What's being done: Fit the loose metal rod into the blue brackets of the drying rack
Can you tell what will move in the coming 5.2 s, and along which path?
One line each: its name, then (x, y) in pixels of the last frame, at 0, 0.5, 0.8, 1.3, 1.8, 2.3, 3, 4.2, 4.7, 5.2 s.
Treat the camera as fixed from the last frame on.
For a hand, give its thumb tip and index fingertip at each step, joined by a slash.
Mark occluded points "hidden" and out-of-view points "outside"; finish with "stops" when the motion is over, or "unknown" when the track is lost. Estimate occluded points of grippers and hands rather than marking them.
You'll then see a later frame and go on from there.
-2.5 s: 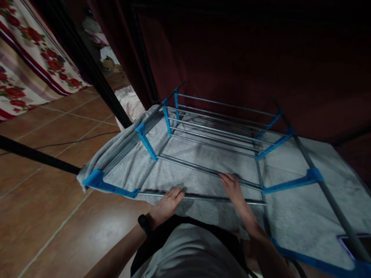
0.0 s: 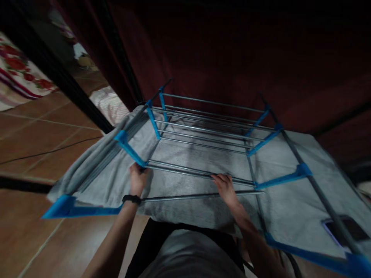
thin metal rod: (201, 171) (196, 168) (193, 167) (193, 167) (192, 167) (192, 167) (192, 164) (190, 167) (189, 166) (198, 171)
thin metal rod: (200, 175) (194, 172) (192, 174) (192, 172) (190, 172) (190, 172) (189, 168) (187, 170) (186, 171) (198, 175)
right hand: (214, 181)/(209, 177) (213, 180)/(209, 176) (243, 187)/(239, 185) (261, 192)/(261, 185) unknown

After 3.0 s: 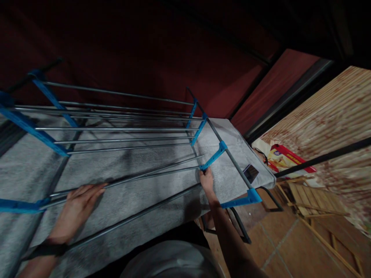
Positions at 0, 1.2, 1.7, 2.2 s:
thin metal rod: (136, 175) (133, 179) (132, 179) (145, 180)
thin metal rod: (133, 181) (131, 185) (130, 186) (145, 185)

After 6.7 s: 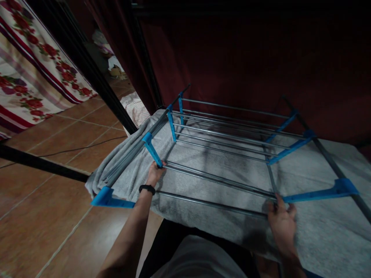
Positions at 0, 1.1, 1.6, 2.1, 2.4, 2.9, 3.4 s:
thin metal rod: (219, 178) (210, 157) (223, 166) (222, 172) stops
thin metal rod: (218, 181) (205, 176) (216, 179) (216, 180) (218, 179) stops
drying rack with blue brackets: (221, 153) (209, 148) (218, 150) (219, 151) (222, 152) stops
right hand: (271, 204)/(277, 197) (219, 167)/(218, 167) (221, 168)/(219, 168) (217, 186)/(214, 180) (217, 184)/(212, 180) stops

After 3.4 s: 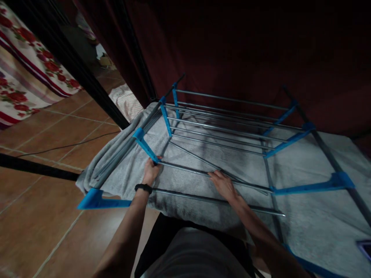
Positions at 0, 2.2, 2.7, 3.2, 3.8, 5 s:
thin metal rod: (217, 167) (211, 162) (194, 138) (206, 180) (201, 182) (212, 172)
left hand: (162, 164)/(160, 160) (196, 156)/(203, 155) (197, 146)/(206, 143) (183, 188)/(195, 174) (179, 186)/(190, 177) (187, 174)/(202, 165)
right hand: (210, 178)/(205, 175) (270, 198)/(271, 191) (269, 196)/(272, 187) (273, 193)/(273, 189) (272, 183)/(268, 182) (289, 176)/(284, 176)

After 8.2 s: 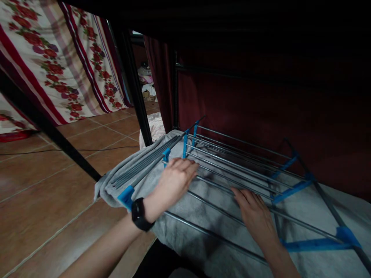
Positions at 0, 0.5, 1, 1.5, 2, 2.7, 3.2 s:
left hand: (195, 172)/(199, 166) (168, 157)/(173, 154) (172, 156)/(172, 156) (170, 158)/(171, 159) (170, 158)/(172, 159) (173, 155)/(171, 159) (175, 154)/(172, 157)
right hand: (242, 200)/(231, 189) (246, 202)/(232, 190) (248, 204)/(233, 191) (250, 203)/(235, 190) (250, 202)/(236, 188) (250, 201)/(235, 187) (248, 199)/(235, 188)

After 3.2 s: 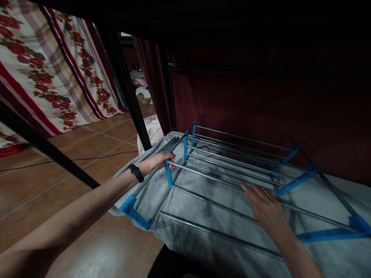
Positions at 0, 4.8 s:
thin metal rod: (246, 191) (250, 203)
right hand: (255, 197)/(241, 186) (240, 243)/(232, 236)

